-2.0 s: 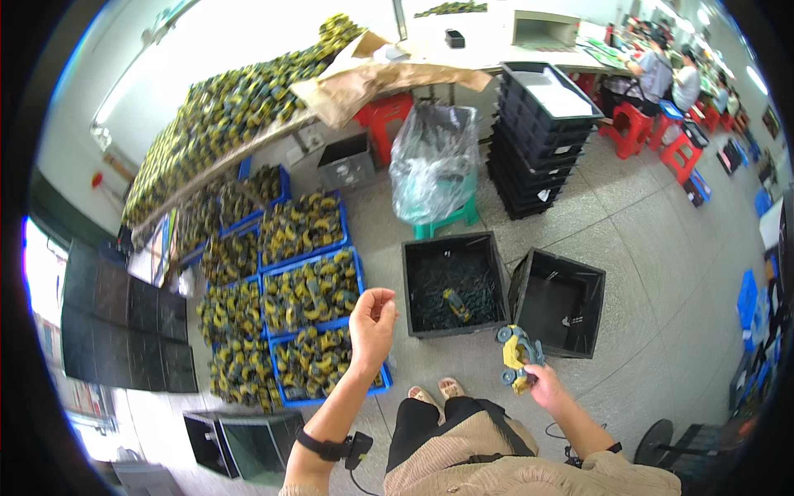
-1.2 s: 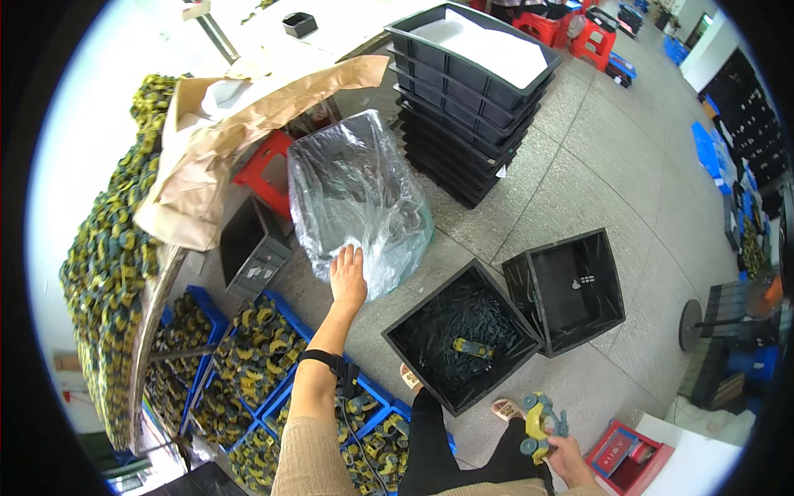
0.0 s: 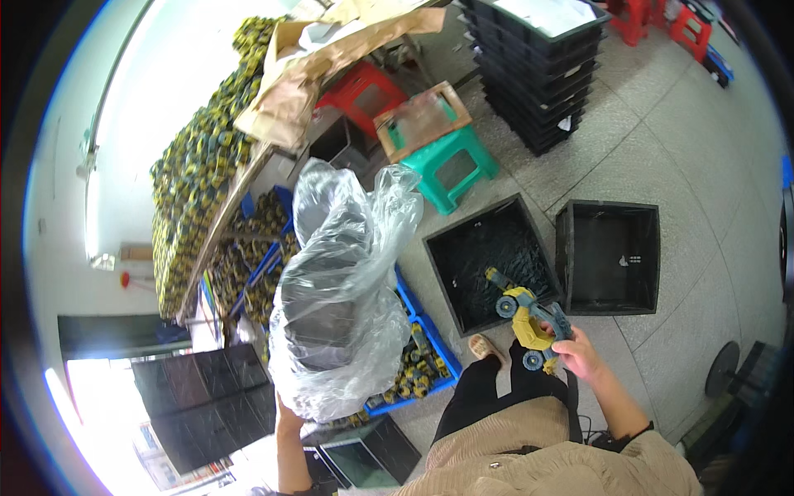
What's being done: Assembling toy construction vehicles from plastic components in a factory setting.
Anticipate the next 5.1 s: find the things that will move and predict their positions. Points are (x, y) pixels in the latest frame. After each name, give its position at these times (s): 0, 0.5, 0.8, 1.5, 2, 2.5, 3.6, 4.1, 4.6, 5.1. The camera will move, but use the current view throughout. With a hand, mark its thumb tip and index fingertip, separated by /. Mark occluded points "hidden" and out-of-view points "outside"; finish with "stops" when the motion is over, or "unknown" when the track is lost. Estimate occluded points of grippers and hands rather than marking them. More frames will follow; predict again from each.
yellow and grey toy construction vehicle: (533, 327) (511, 397) (520, 426) (612, 393) (598, 423) (564, 437) (536, 440) (509, 421) (503, 349) (452, 397)
clear plastic bag with dark contents: (337, 298) (402, 456) (437, 477) (522, 400) (525, 377) (529, 376) (541, 374) stops
left hand: (295, 385)/(300, 370) outside/(385, 489) outside/(436, 494) (499, 421)/(504, 413) (497, 397)/(502, 393) (497, 403)/(490, 405) (486, 493)/(485, 483) (465, 485)/(469, 480) (437, 436)/(442, 434) (453, 413)/(461, 406)
right hand: (556, 346)/(548, 327) (534, 401)/(524, 393) (539, 429)/(529, 423) (626, 401)/(620, 395) (606, 432)/(604, 425) (571, 446)/(570, 440) (546, 450)/(545, 440) (519, 428)/(521, 416) (511, 358)/(513, 349) (454, 407)/(455, 397)

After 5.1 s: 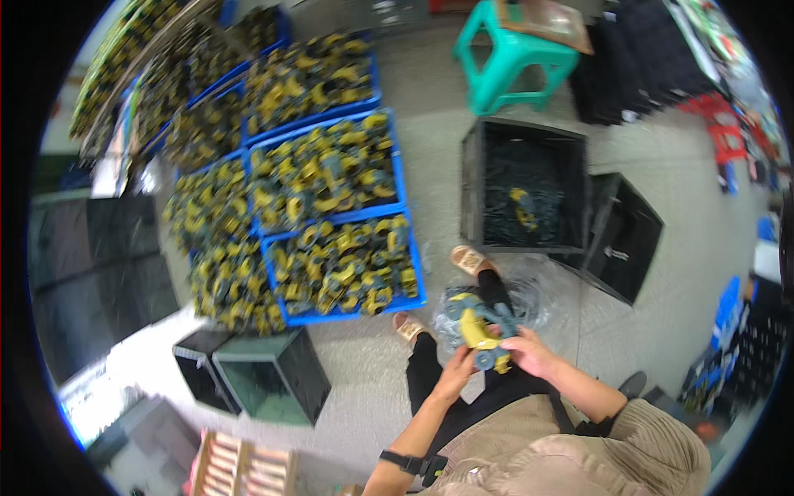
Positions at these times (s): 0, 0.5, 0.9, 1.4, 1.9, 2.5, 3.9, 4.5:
yellow and grey toy construction vehicle: (481, 330) (443, 364) (508, 358) (525, 320) (445, 339) (462, 331) (409, 355) (415, 391)
empty black plastic crate: (617, 238) (617, 238) (617, 238) (617, 238) (617, 238) (617, 238) (623, 245) (642, 256)
left hand: (474, 353)/(477, 344) (434, 388)/(448, 384) (470, 381)/(477, 378) (520, 350)/(519, 331) (446, 354)/(449, 347) (460, 361)/(456, 352) (415, 372)/(409, 364) (418, 407)/(410, 401)
right hand: (503, 345)/(493, 330) (457, 386)/(448, 369) (506, 395)/(500, 389) (539, 346)/(528, 330) (573, 280)/(570, 280) (572, 275)/(570, 275) (648, 293)/(644, 297) (706, 330)/(711, 328)

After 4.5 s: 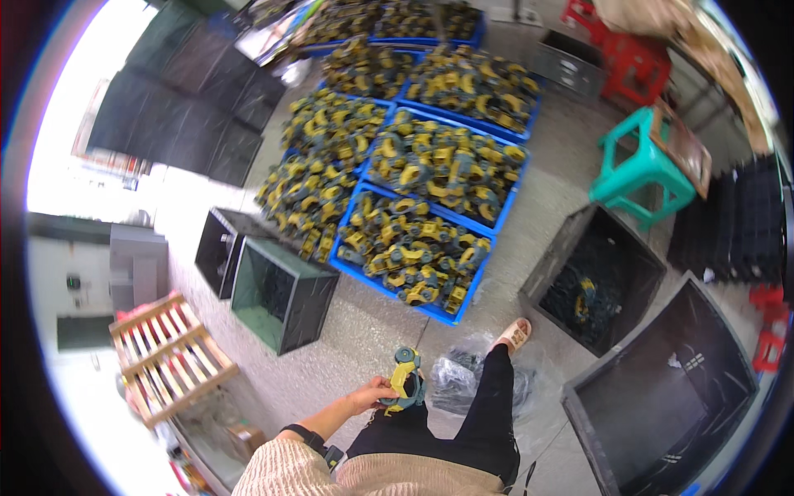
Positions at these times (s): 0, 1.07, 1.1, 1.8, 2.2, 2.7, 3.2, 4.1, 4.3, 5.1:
yellow and grey toy construction vehicle: (404, 381) (396, 493) (396, 495) (392, 483) (385, 407) (426, 407) hidden hidden hidden (381, 398)
empty black plastic crate: (658, 397) (333, 365) (334, 366) (351, 350) stops
left hand: (397, 395)/(392, 387) outside outside (404, 492)/(405, 491) (392, 421)/(390, 412) (416, 423)/(419, 408) (413, 420)/(419, 411) (471, 361)/(469, 350) (449, 358)/(446, 347) (384, 407)/(387, 404)
right hand: (663, 494)/(667, 495) (386, 351)/(387, 341) (383, 353)/(384, 343) (405, 340)/(405, 328) (487, 357)/(488, 352) (525, 382)/(524, 378) (501, 448)/(501, 444) (564, 404)/(562, 402) (577, 382)/(576, 379) (563, 368)/(562, 365)

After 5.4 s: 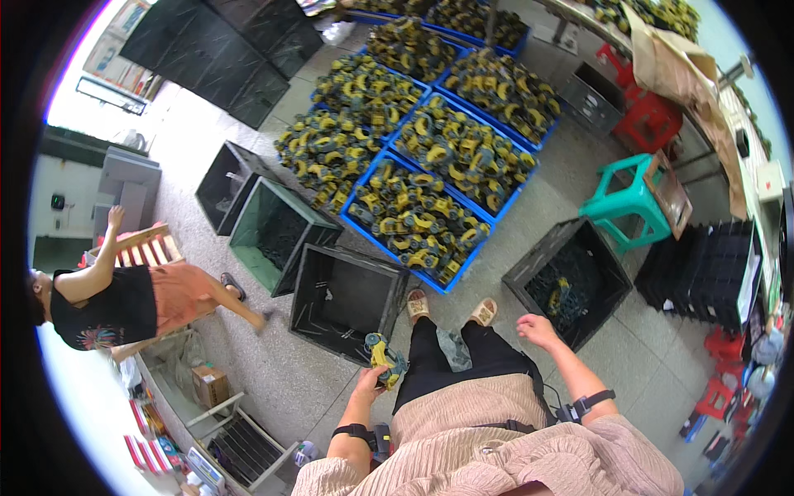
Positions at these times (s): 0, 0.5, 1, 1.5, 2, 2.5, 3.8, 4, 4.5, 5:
yellow and grey toy construction vehicle: (385, 360) (437, 309) (428, 296) (422, 289) (433, 277) (443, 260) (444, 305) (436, 309) (443, 330) (445, 311)
left hand: (387, 366)/(386, 367) (433, 322)/(426, 315) (425, 305)/(421, 300) (421, 298)/(419, 289) (432, 288)/(430, 282) (439, 273)/(439, 262) (439, 319)/(444, 298) (431, 321)/(434, 304) (433, 343)/(439, 323) (434, 324)/(440, 305)
right hand: (520, 328)/(517, 325) (513, 350)/(511, 348) (523, 328)/(522, 325) (567, 318)/(565, 317) (503, 388)/(516, 381) (496, 369)/(505, 366) (524, 340)/(527, 336) (506, 303)/(501, 300) (482, 296)/(473, 301) (488, 309)/(480, 319)

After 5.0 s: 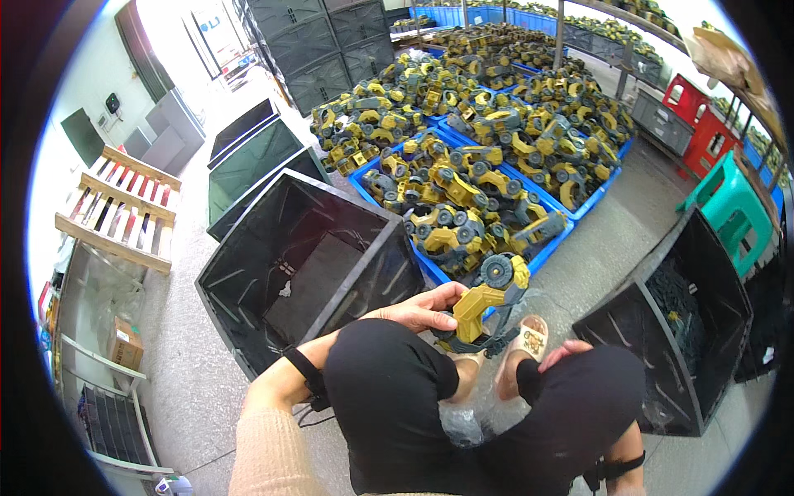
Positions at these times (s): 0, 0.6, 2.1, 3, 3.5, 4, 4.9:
yellow and grey toy construction vehicle: (486, 304) (306, 234) (347, 272) (466, 273) (477, 318) (477, 249) (493, 198)
yellow and grey toy construction vehicle: (670, 329) (670, 329) (670, 329) (670, 329) (670, 329) (670, 329) (702, 259)
left hand: (452, 325)/(475, 295) (291, 243)/(309, 244) (330, 297)/(343, 287) (432, 290)/(459, 297) (452, 315)/(466, 328) (447, 265)/(456, 261) (481, 233)/(486, 204)
right hand: (566, 342)/(545, 365) (570, 332)/(552, 363) (530, 326)/(514, 349) (529, 368)/(514, 381) (526, 377)/(512, 386) (701, 322)/(703, 315) (719, 275)/(720, 261)

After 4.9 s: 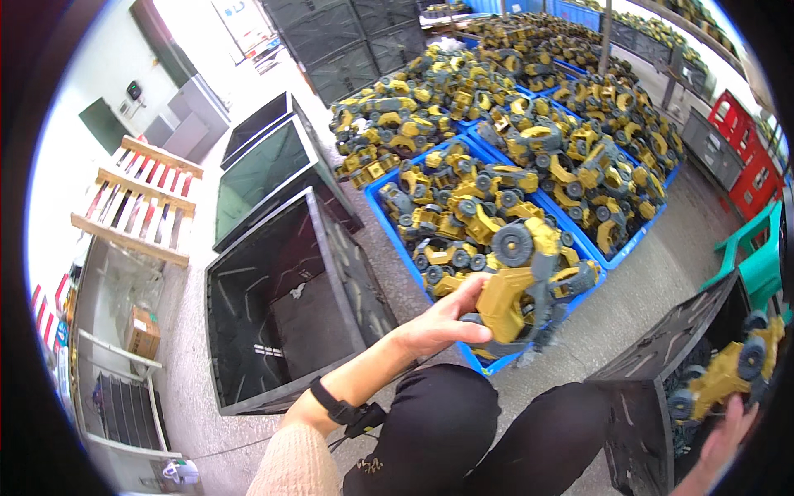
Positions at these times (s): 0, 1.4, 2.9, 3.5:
yellow and grey toy construction vehicle: (519, 285) (487, 339) (322, 280) (351, 281)
yellow and grey toy construction vehicle: (728, 372) (513, 332) (575, 295) (573, 284)
left hand: (493, 339)/(510, 282) (481, 368)/(493, 343) (323, 291)/(324, 275) (334, 280)/(323, 267)
right hand: (736, 396)/(744, 374) (523, 373)/(528, 324) (586, 297)/(587, 279) (584, 287)/(582, 269)

